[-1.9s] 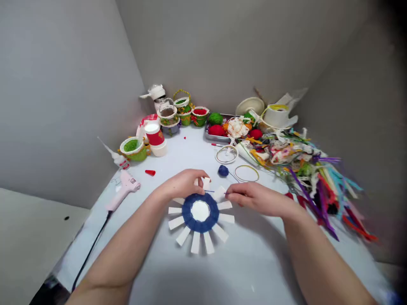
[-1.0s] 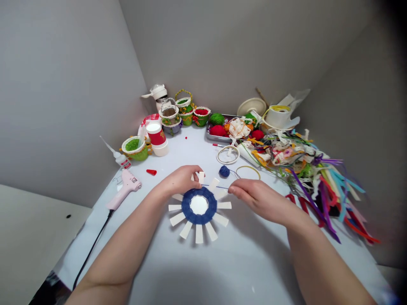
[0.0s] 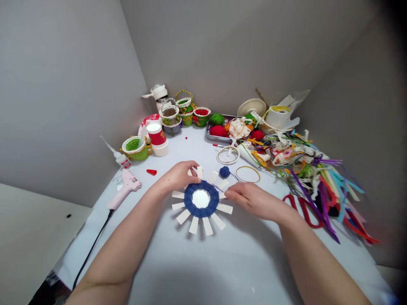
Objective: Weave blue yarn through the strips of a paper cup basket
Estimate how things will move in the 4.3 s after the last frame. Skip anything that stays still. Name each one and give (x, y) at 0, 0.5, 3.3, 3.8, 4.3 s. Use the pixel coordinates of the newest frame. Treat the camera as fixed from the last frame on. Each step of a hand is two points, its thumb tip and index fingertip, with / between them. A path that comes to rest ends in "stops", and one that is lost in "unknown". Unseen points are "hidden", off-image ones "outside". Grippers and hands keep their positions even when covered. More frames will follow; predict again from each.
paper cup basket with blue weaving: (201, 199) (204, 209) (183, 271) (182, 277) (181, 278)
small blue yarn ball: (225, 173) (225, 173) hidden (180, 140) (204, 149)
blue yarn strand: (224, 192) (221, 199) hidden hidden (233, 225)
left hand: (200, 182)/(201, 173) (198, 198)/(203, 186) (198, 262)/(212, 235) (197, 267)/(211, 236) (196, 268)/(212, 237)
right hand: (225, 192)/(232, 206) (220, 201)/(237, 210) unknown

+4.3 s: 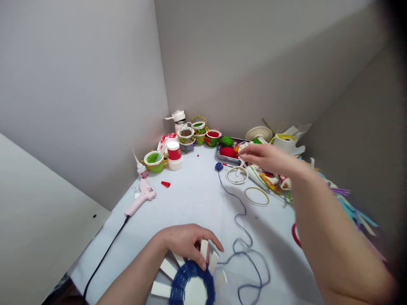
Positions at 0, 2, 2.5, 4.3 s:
blue yarn strand: (245, 241) (245, 241) (226, 180) (287, 102)
right hand: (241, 159)/(242, 159) (244, 162)/(239, 160) (223, 159)/(222, 160) (377, 46)/(287, 97)

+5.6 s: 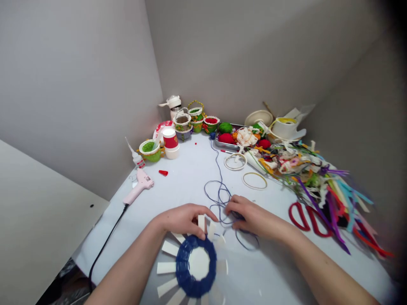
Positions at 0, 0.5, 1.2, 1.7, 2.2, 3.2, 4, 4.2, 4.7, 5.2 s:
paper cup basket with blue weaving: (196, 264) (218, 230) (221, 237) (224, 233) (225, 232) (227, 238) (229, 239) (228, 237) (226, 233) (223, 229)
blue yarn strand: (224, 208) (226, 184) (235, 198) (239, 208) (239, 195) (232, 197) (232, 196) (234, 201) (239, 204) (232, 196)
left hand: (206, 242)/(217, 223) (221, 208)/(222, 198) (221, 210)/(221, 211) (220, 203)/(219, 209) (219, 214)/(223, 200) (225, 212)/(226, 203) (228, 213)/(228, 204) (229, 216)/(228, 205) (225, 210)/(223, 207) (215, 207)/(214, 205)
right hand: (237, 223)/(228, 216) (228, 193)/(219, 191) (245, 202)/(242, 205) (247, 210)/(252, 220) (247, 201)/(244, 201) (237, 198)/(241, 201) (238, 197)/(242, 201) (241, 205)/(244, 207) (248, 209)/(252, 215) (235, 206)/(236, 212)

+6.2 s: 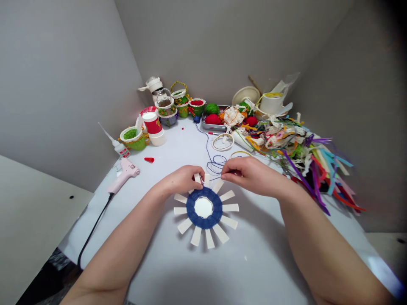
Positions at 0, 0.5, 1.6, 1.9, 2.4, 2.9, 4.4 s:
paper cup basket with blue weaving: (203, 208) (201, 196) (201, 204) (200, 196) (204, 211) (201, 207) (196, 192)
left hand: (202, 187)/(205, 183) (198, 177)/(198, 175) (201, 186)/(203, 180) (197, 179)/(198, 173) (200, 191)/(203, 180) (203, 188)/(205, 182) (194, 175)/(192, 171)
right hand: (223, 176)/(226, 181) (216, 182)/(228, 190) (221, 179)/(227, 183) (219, 178)/(230, 187) (217, 194)/(228, 199) (220, 182)/(229, 189) (213, 181)/(216, 188)

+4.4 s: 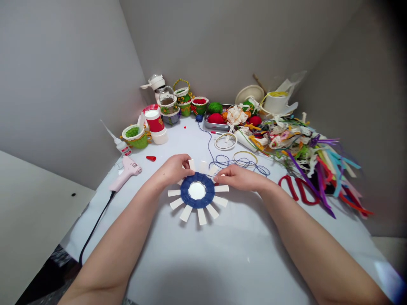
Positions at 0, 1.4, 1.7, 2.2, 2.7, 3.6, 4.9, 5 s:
paper cup basket with blue weaving: (197, 191) (202, 197) (201, 189) (204, 209) (201, 205) (199, 195) (203, 204) (201, 202)
left hand: (195, 174)/(193, 169) (200, 178)/(200, 172) (197, 173)/(197, 168) (202, 190)/(206, 176) (203, 184)/(205, 174) (198, 176)/(197, 170) (204, 183)/(206, 175) (202, 182)/(204, 173)
right hand: (215, 180)/(218, 188) (222, 172)/(231, 180) (218, 173)/(231, 182) (218, 191)/(221, 197) (221, 176)/(227, 185) (222, 177)/(231, 184) (220, 179)/(226, 186) (222, 177)/(226, 182)

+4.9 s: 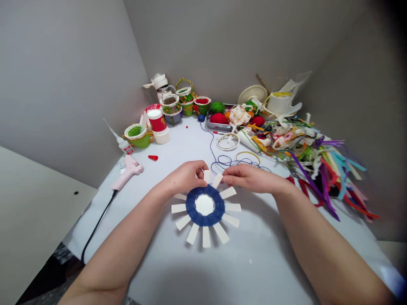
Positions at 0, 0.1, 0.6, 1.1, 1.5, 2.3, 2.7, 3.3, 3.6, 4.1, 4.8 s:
paper cup basket with blue weaving: (205, 205) (203, 203) (202, 194) (201, 189) (205, 208) (208, 210) (207, 207) (205, 202) (205, 202) (205, 198) (205, 194)
blue yarn strand: (222, 177) (222, 177) (221, 176) (219, 177) (221, 179) (213, 177) (213, 177) (223, 174) (225, 176) (223, 175) (220, 180)
left hand: (206, 184)/(208, 175) (204, 182)/(206, 174) (199, 176)/(198, 170) (197, 174)/(194, 169) (206, 192)/(209, 178) (208, 189)/(212, 178) (207, 187)/(210, 177) (205, 184)/(207, 174) (205, 182)/(206, 175) (202, 179)/(203, 174) (201, 178)/(200, 170)
right hand: (222, 180)/(229, 188) (225, 178)/(229, 183) (224, 174)/(234, 182) (216, 180)/(222, 187) (219, 191)/(224, 196) (212, 179)/(222, 186) (214, 174)/(218, 181) (223, 171)/(230, 181) (226, 176)/(234, 182) (227, 174)/(235, 181) (221, 182)/(234, 186)

